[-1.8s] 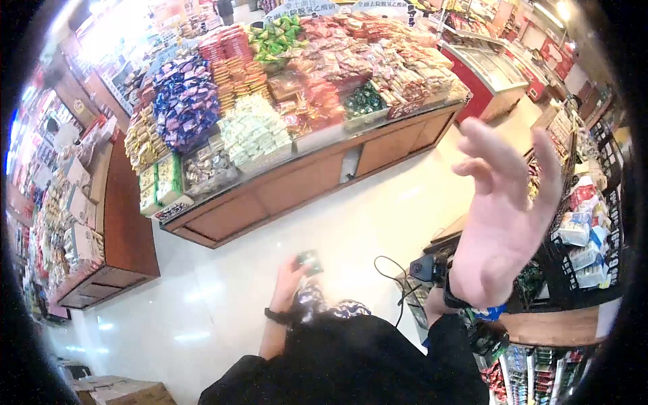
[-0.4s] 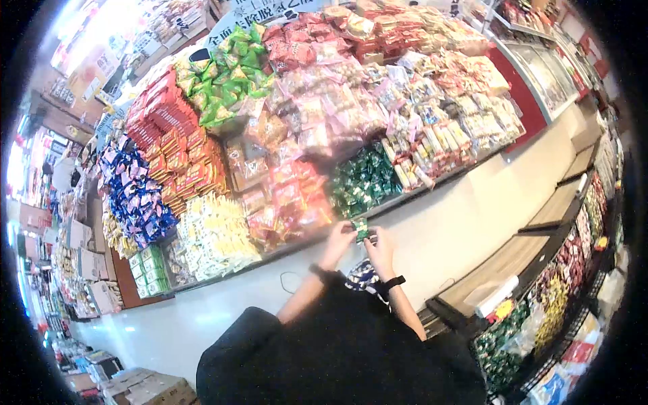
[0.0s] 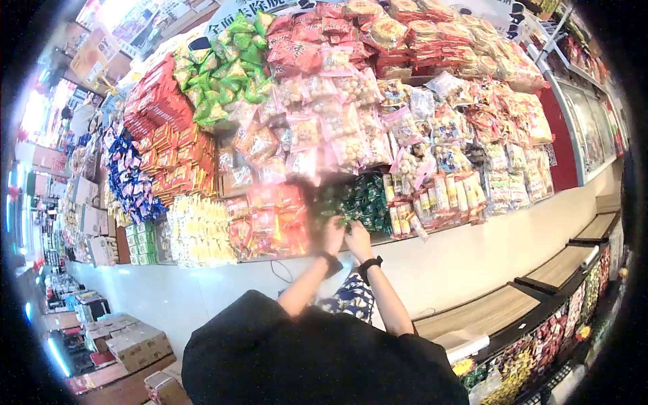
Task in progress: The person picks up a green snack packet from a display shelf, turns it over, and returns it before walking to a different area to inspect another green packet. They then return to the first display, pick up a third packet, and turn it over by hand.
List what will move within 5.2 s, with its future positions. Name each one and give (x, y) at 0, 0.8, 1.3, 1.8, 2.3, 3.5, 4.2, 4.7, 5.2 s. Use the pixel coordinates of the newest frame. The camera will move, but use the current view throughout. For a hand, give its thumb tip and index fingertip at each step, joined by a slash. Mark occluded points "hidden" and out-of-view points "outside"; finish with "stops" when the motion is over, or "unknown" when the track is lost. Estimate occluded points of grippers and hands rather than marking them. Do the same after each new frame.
left hand: (344, 224)/(342, 219) (331, 266)/(333, 259) (287, 353)/(285, 348) (278, 397)/(274, 395) outside outside outside stops

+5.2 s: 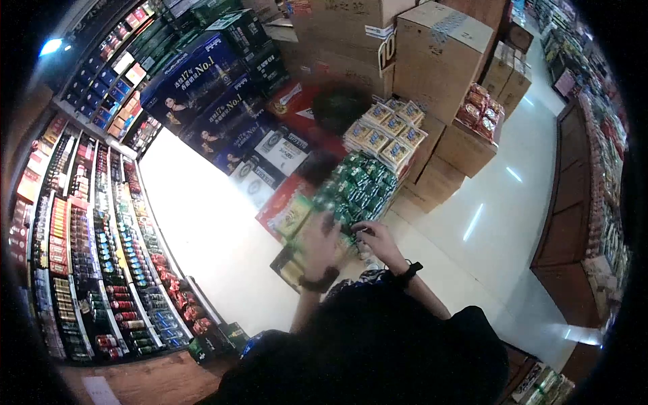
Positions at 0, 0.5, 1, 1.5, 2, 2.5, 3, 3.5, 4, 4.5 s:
small green snack packet: (348, 232) (386, 340) outside outside outside outside outside outside outside hidden
left hand: (338, 225)/(332, 213) (381, 337)/(384, 327) outside outside outside outside outside outside outside outside
right hand: (358, 235)/(354, 229) (386, 352)/(396, 343) outside outside outside outside outside outside outside outside

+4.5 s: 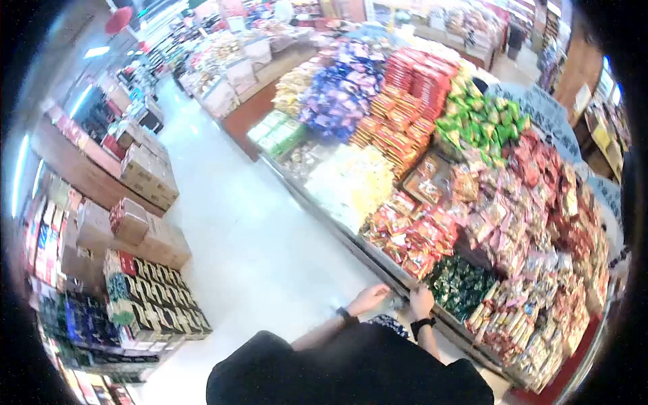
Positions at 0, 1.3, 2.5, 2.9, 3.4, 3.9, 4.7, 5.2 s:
small green snack packet: hidden hidden hidden (112, 293) (112, 292) (111, 290) (127, 290) (152, 285)
left hand: (387, 294)/(389, 292) (155, 300)/(158, 299) (117, 299)/(117, 297) (112, 296)/(113, 296) (112, 296)/(113, 297) (111, 295)/(112, 295) (128, 290)/(131, 289) (149, 283)/(154, 282)
right hand: (412, 290)/(415, 288) (166, 286)/(167, 286) (119, 290)/(120, 291) (113, 288)/(114, 289) (111, 290)/(112, 293) (112, 289)/(110, 290) (123, 288)/(126, 284) (153, 285)/(157, 283)

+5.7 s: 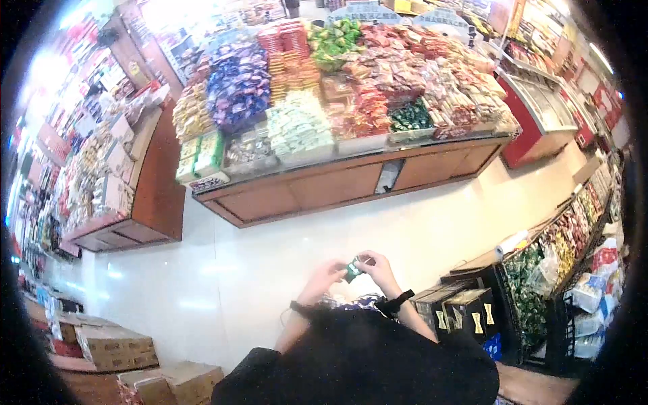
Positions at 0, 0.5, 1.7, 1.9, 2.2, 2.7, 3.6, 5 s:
small green snack packet: (353, 269) (405, 203) (406, 119) (404, 129) hidden hidden hidden hidden
left hand: (346, 272)/(348, 266) (400, 201)/(401, 201) (407, 120)/(404, 123) (404, 132)/(401, 134) (415, 81)/(414, 80) (422, 10)/(420, 3) (308, 315)/(303, 308) outside
right hand: (356, 264)/(358, 259) (409, 204)/(410, 199) (408, 124)/(404, 122) (406, 130)/(403, 131) (405, 131)/(404, 134) (399, 134)/(396, 134) (310, 264)/(307, 267) outside

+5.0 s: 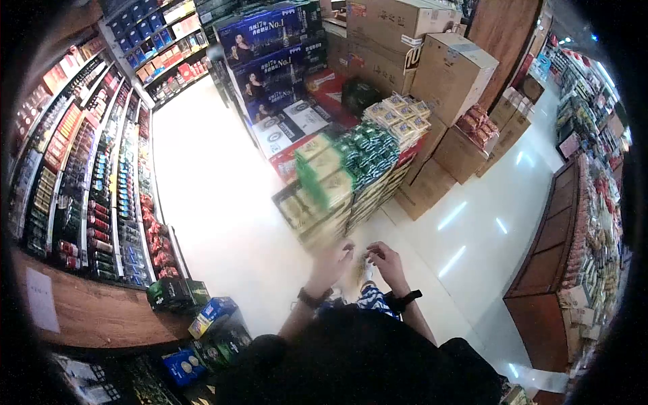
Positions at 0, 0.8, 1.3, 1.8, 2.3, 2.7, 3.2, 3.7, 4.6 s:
small green snack packet: hidden (359, 157) (355, 155) (365, 143) (370, 152) (368, 223) (383, 341) outside outside
left hand: (353, 252)/(353, 245) (355, 147)/(350, 137) (354, 149)/(348, 135) (361, 145)/(360, 130) (365, 149)/(370, 139) (360, 228)/(367, 218) (382, 338)/(390, 337) outside outside
right hand: (372, 255)/(369, 250) (359, 161)/(355, 155) (354, 160)/(350, 156) (364, 147)/(359, 140) (363, 162)/(368, 149) (364, 230)/(373, 219) (382, 342)/(389, 341) outside outside

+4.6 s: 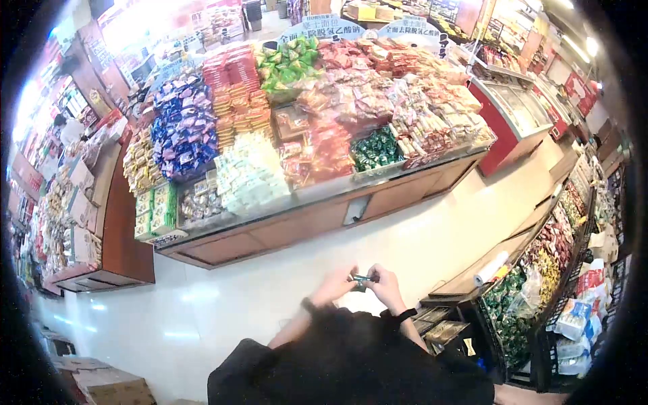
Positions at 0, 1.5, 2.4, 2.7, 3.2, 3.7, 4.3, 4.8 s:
small green snack packet: (360, 281) (375, 156) hidden hidden hidden hidden hidden hidden
left hand: (358, 281)/(356, 273) (376, 156)/(373, 158) (332, 224)/(325, 224) (318, 317)/(313, 318) (304, 392)/(303, 390) outside outside outside
right hand: (364, 282)/(371, 278) (376, 157)/(377, 156) (329, 213)/(328, 215) (316, 308)/(314, 310) (304, 383)/(304, 382) outside outside outside

